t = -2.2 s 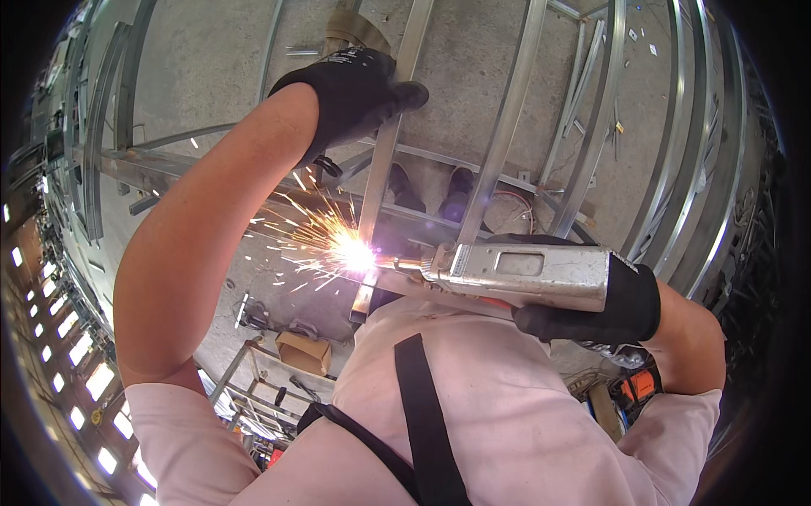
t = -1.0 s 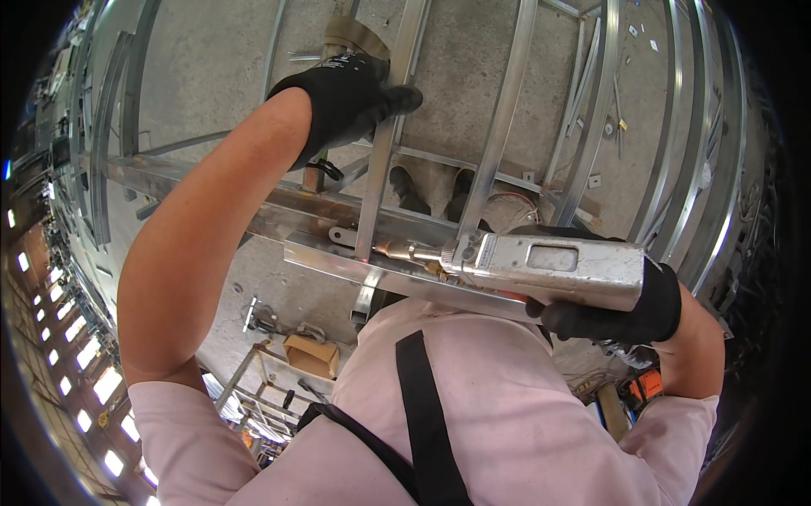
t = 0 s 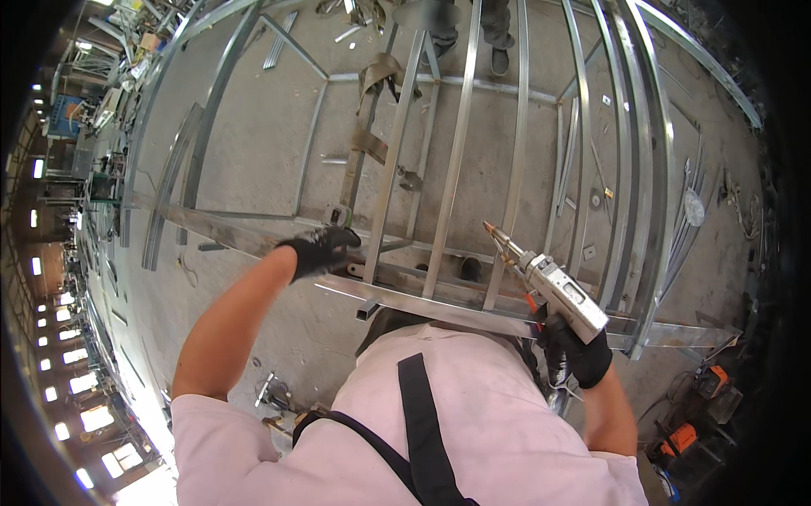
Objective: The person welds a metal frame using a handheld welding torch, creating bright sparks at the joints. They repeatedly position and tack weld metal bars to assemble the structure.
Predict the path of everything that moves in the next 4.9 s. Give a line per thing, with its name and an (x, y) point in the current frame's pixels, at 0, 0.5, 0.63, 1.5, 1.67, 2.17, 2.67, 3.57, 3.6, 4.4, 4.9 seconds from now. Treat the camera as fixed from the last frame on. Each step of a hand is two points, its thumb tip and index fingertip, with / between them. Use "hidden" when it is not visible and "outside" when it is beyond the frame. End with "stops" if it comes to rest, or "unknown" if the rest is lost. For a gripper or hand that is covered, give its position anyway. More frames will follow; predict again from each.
silver handheld welding torch: (555, 288) (526, 304) (518, 313) (578, 330) (594, 343) (743, 300) (665, 235) (612, 274) (612, 275) (603, 263) (603, 263)
small flat metal spacer plate: (361, 271) (365, 261) (366, 259) (371, 245) (354, 221) (350, 221) (400, 284) (430, 295) (429, 295) (409, 286) (430, 285)
left hand: (350, 256)/(358, 246) (370, 259)/(377, 250) (372, 258)/(379, 249) (363, 228)/(372, 226) (345, 209)/(352, 205) (309, 215)/(314, 203) (347, 283)/(349, 268) (385, 294)/(386, 280) (385, 295)/(385, 280) (387, 286)/(390, 276) (401, 273)/(406, 259)
right hand: (550, 323)/(548, 295) (504, 352)/(510, 319) (494, 357)/(503, 323) (548, 380)/(561, 354) (573, 385)/(575, 364) (734, 317)/(726, 313) (668, 230)/(658, 243) (626, 264)/(621, 273) (625, 265)/(620, 274) (648, 260)/(643, 262) (633, 287)/(638, 264)

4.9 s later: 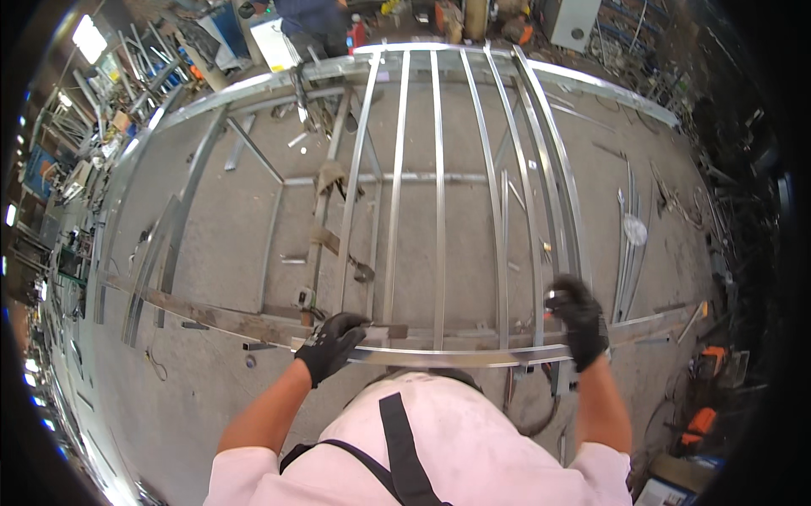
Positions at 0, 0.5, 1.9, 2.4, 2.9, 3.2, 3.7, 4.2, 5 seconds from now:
small flat metal spacer plate: (383, 329) (415, 339) (414, 327) (441, 307) (439, 306) (438, 307) (436, 308) (437, 307) (406, 328)
square steel tube: (397, 183) (397, 183) (396, 225) (395, 223) (391, 208) (387, 204) (388, 204) (389, 198) (394, 228)
left hand: (361, 332)/(364, 323) (393, 341)/(399, 334) (392, 317)/(387, 307) (397, 321)/(379, 299) (390, 319)/(372, 299) (388, 319)/(370, 298) (386, 319)/(368, 299) (386, 318)/(368, 297) (375, 320)/(375, 311)
right hand: (559, 301)/(558, 282) (428, 349)/(425, 347) (431, 333)/(432, 332) (459, 322)/(459, 316) (454, 321)/(454, 312) (455, 323)/(455, 314) (453, 323)/(454, 314) (453, 323)/(454, 313) (422, 330)/(421, 328)

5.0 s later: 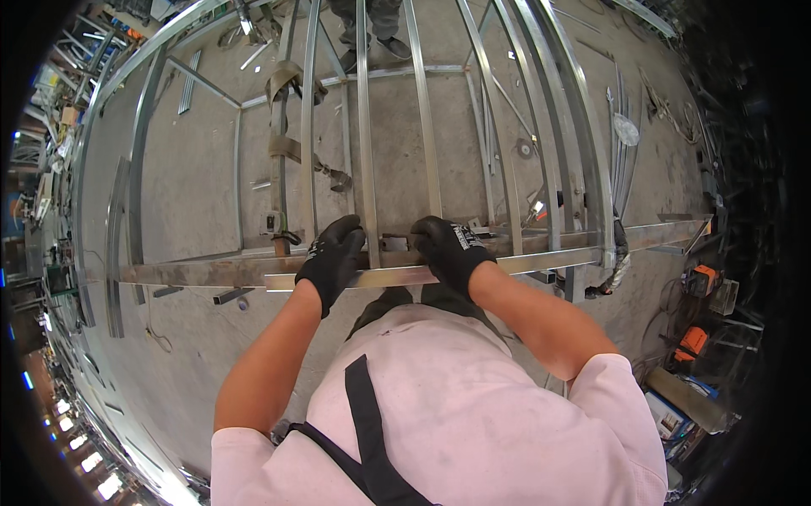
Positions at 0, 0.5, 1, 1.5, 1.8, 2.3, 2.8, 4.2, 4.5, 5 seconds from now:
small flat metal spacer plate: (397, 239) (390, 244) (384, 257) (379, 260) (383, 257) (377, 255) stops
square steel tube: (365, 120) (367, 124) (368, 126) (368, 123) (366, 122) (364, 126) (367, 132) (372, 142) stops
left hand: (358, 233)/(356, 223) (367, 248)/(376, 222) (361, 252)/(364, 248) (395, 196)/(367, 195) (384, 189)/(361, 191) (391, 190)/(362, 198) (389, 212)/(373, 224) (402, 216)/(397, 237) (403, 212)/(401, 230) (405, 219)/(407, 232)
right hand: (416, 239)/(414, 235) (414, 245)/(413, 240) (405, 255)/(401, 246) (405, 254)/(400, 248) (407, 260)/(401, 251) (407, 263)/(403, 245) (411, 287)/(411, 264) (417, 299)/(403, 266) stops

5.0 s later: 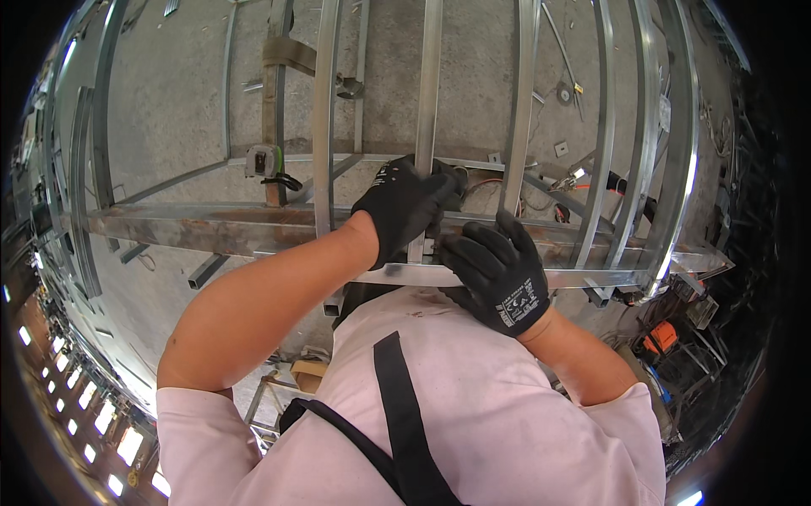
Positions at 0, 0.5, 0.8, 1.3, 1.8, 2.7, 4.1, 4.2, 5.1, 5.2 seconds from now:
left hand: (459, 187)/(453, 199) (453, 189)/(451, 189) (453, 193)/(440, 202) (447, 197)/(443, 197) (450, 205)/(445, 204) (426, 86)/(420, 95) (473, 125)/(430, 121) (466, 173)/(426, 165) (443, 210)/(429, 216) (443, 212)/(429, 216)

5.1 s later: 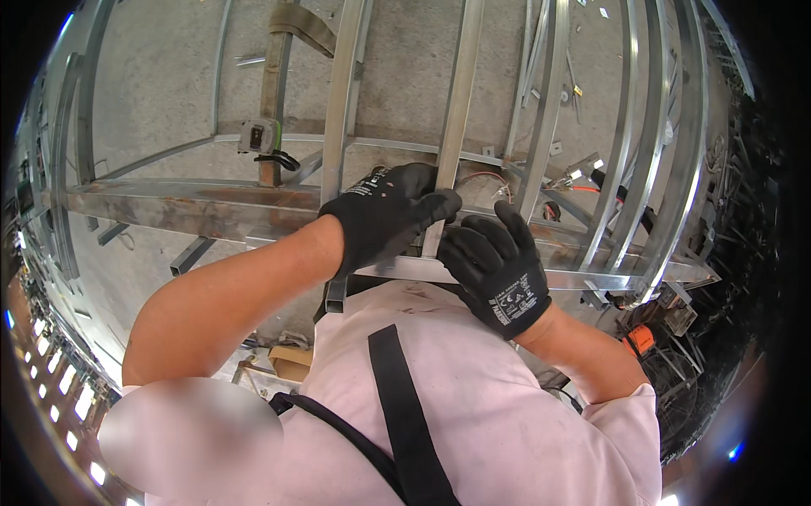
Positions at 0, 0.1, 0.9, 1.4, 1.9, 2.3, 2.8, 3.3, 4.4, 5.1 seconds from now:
square steel tube: (465, 61) (466, 60) (464, 57) (466, 52) (466, 52) (468, 48) (468, 47) (469, 42) (468, 40) outside
left hand: (456, 202)/(437, 206) (457, 204)/(437, 206) (449, 201)/(424, 189) (254, 236)/(241, 221) (256, 227)/(253, 220) (250, 216)/(261, 185) (249, 218)/(257, 182) (251, 217)/(259, 183) (259, 208)/(260, 186) (257, 209)/(259, 187)
right hand: (458, 281)/(447, 253) (458, 281)/(447, 252) (458, 273)/(446, 253) (460, 273)/(446, 252) (466, 226)/(491, 164) (423, 108)/(411, 124) (419, 112)/(421, 133) (433, 105)/(425, 130) (486, 86)/(446, 104) (507, 109)/(513, 90)

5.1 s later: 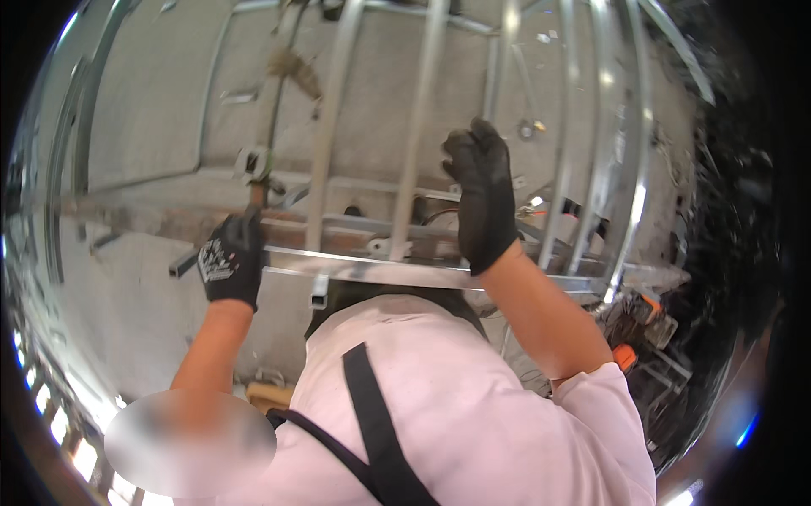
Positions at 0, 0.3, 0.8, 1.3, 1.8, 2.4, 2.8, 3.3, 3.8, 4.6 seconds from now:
silver handheld welding torch: (542, 202) (542, 202) (542, 202) (555, 194) hidden (733, 370) (772, 245) (513, 185) (502, 198) (496, 206)
left hand: (248, 228)/(251, 208) (250, 203)/(238, 217) (231, 224)/(202, 216) (243, 285)/(215, 281) (207, 207)/(186, 202) (234, 173)/(229, 180) (229, 180)/(219, 189) (226, 194)/(220, 198) stops
right hand: (457, 136)/(464, 122) (619, 276)/(630, 242) (608, 201)/(604, 194) (587, 196)/(583, 201) (712, 364)/(721, 332) (718, 372)/(728, 347) (760, 264)/(756, 233) (553, 241)/(520, 219) (541, 251)/(505, 224) (532, 257)/(493, 226)

